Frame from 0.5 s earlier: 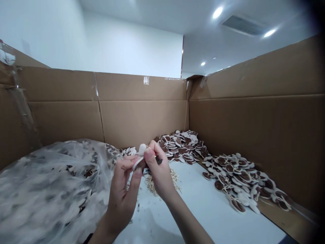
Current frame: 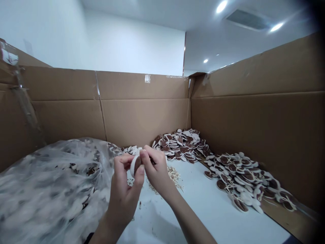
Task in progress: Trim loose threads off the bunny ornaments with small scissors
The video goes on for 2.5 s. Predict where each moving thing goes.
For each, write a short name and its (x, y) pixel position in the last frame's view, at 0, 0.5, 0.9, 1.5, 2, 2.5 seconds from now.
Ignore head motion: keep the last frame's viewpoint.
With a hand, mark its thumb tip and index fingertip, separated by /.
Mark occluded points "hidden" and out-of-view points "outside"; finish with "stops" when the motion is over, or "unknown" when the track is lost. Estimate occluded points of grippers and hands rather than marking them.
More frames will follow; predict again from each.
brown and white bunny ornament: (138, 165) (138, 169) (141, 172) (134, 157) stops
small black scissors: (152, 161) (156, 166) (162, 167) hidden hidden (167, 169)
left hand: (137, 165)/(135, 163) (137, 162)/(139, 169) (136, 168)/(135, 167) (141, 158)/(135, 153) (143, 164)/(147, 153) (141, 157)/(142, 166)
right hand: (138, 150)/(148, 165) (147, 152)/(152, 173) (154, 151)/(154, 174) (174, 134)/(178, 145) (167, 151)/(168, 150) (154, 162)/(154, 161)

